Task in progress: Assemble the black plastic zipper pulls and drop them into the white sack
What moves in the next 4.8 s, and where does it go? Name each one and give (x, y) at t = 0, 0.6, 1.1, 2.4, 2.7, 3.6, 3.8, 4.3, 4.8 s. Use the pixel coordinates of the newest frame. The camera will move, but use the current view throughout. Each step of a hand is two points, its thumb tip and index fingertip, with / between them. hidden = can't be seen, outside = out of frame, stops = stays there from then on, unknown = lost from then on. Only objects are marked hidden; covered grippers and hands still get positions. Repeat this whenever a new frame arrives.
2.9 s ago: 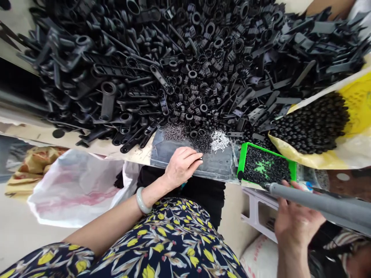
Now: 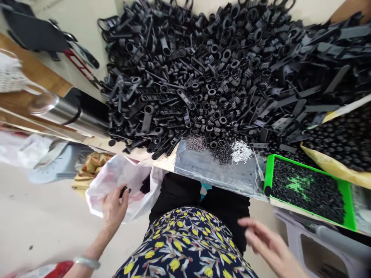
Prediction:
black ring-ended zipper pull body: hidden hidden (191, 153) (198, 168) (203, 179) (207, 186) (206, 184) (204, 180) (204, 181)
left hand: (125, 191)/(124, 186) (172, 151)/(177, 146) (189, 165)/(188, 164) (195, 181)/(198, 177) (202, 184)/(205, 169) (213, 193)/(215, 194) (213, 192)/(214, 192) (211, 188)/(210, 184) (211, 188)/(211, 186)

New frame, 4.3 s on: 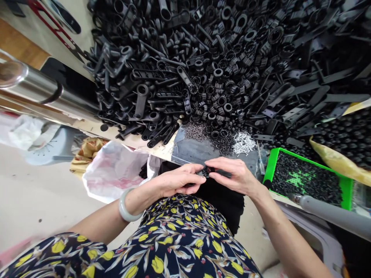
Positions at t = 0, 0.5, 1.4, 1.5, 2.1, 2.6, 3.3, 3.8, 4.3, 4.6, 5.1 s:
black ring-ended zipper pull body: (204, 171) (203, 172) (201, 171) (195, 158) (194, 149) (195, 149) (193, 150) stops
tiny metal spring: hidden hidden hidden hidden hidden hidden hidden (220, 166) (218, 170) (219, 172) (217, 174)
left hand: (211, 180)/(210, 175) (211, 180)/(211, 178) (208, 176)/(209, 174) (202, 166)/(205, 166) (196, 149)/(199, 142) (197, 147)/(199, 146) (209, 150)/(208, 154) (220, 167)/(215, 171) (222, 170)/(218, 173) (223, 172)/(219, 175) (218, 173)/(215, 177)
right hand: (212, 175)/(204, 165) (210, 174)/(201, 165) (214, 175)/(206, 161) (228, 167)/(223, 158) (221, 155)/(219, 155) (220, 162)/(218, 161) (222, 164)/(219, 161) (223, 169)/(220, 167) (220, 172)/(218, 171) (222, 173)/(221, 173) (222, 177)/(218, 176)

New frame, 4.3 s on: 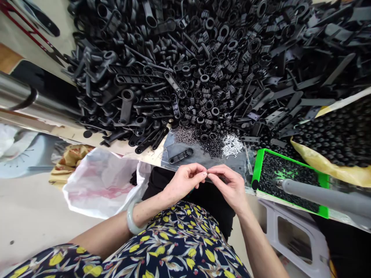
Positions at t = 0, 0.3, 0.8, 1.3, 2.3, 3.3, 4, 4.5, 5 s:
black ring-ended zipper pull body: (181, 156) (181, 156) (181, 156) (181, 156) (181, 156) (181, 156) (181, 155) (193, 166) (198, 170)
left hand: (211, 174)/(207, 176) (211, 175)/(208, 178) (207, 176)/(205, 181) (211, 180)/(207, 184) (209, 170)/(206, 175) (209, 171)/(206, 178) (184, 160)/(185, 152) (199, 166)/(197, 163) (203, 171)/(203, 163)

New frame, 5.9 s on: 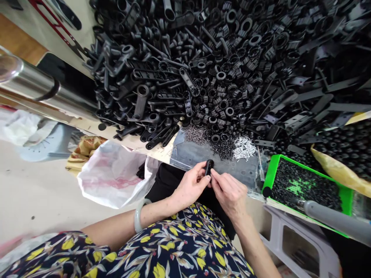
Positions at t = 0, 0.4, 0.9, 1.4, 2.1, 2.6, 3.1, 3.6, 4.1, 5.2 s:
right hand: (215, 178)/(211, 171) (215, 178)/(211, 171) (214, 177)/(210, 172) (215, 178)/(211, 172) (214, 177)/(211, 173) (214, 175)/(212, 172) (213, 176)/(210, 171) (213, 173)/(213, 173) (217, 170)/(215, 174) (219, 171)/(223, 157)

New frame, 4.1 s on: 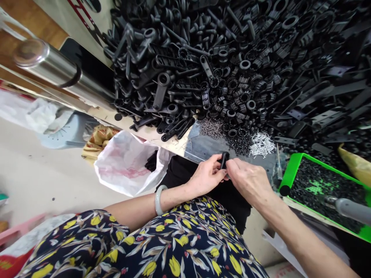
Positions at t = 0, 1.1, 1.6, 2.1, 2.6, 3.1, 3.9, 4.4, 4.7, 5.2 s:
black ring-ended zipper pull body: (224, 162) (226, 166) (232, 164) (232, 164) (234, 162) (223, 156) (236, 150) (233, 156) (235, 157) (235, 160)
flat black cover plate: hidden hidden hidden hidden hidden hidden (242, 158) (250, 162) (241, 167) (238, 168)
left hand: (226, 173)/(227, 159) (233, 171)/(230, 160) (240, 174)/(234, 160) (241, 173)/(234, 160) (244, 168)/(234, 157) (232, 160)/(223, 155) (249, 157)/(234, 146) (243, 158)/(231, 150) (241, 161)/(233, 152) (240, 165)/(232, 154)
right hand: (233, 166)/(231, 170) (238, 167)/(241, 153) (238, 168)/(242, 153) (237, 167)/(244, 151) (254, 165)/(251, 152) (304, 152)/(296, 145) (248, 171)/(245, 167) (250, 175)/(256, 162) (245, 183)/(250, 168) (239, 183)/(245, 169)

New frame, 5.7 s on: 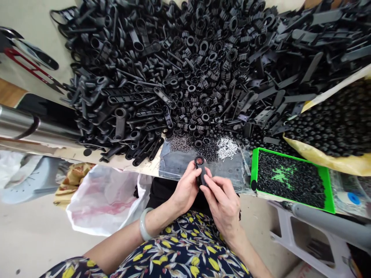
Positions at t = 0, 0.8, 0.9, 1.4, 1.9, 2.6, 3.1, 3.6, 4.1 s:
black ring-ended zipper pull body: (200, 169) (201, 169) (202, 169) (200, 169) (204, 175) (202, 180) (201, 180) (203, 174) (202, 171)
flat black cover plate: (202, 176) (202, 176) (202, 176) (200, 177) (201, 180) (200, 185) (198, 184) (198, 177) (197, 175)
left hand: (203, 170)/(203, 165) (208, 170)/(208, 164) (208, 169)/(209, 166) (207, 167)/(209, 168) (209, 185)/(215, 179) (206, 191)/(215, 186) (204, 189)/(211, 183) (201, 182)/(204, 179) (200, 179)/(201, 180)
right hand: (207, 188)/(204, 175) (206, 188)/(204, 176) (205, 188)/(204, 175) (211, 185)/(208, 175) (204, 178)/(201, 171) (199, 185)/(195, 174) (198, 184)/(194, 174) (203, 176)/(201, 169) (200, 174)/(198, 166)

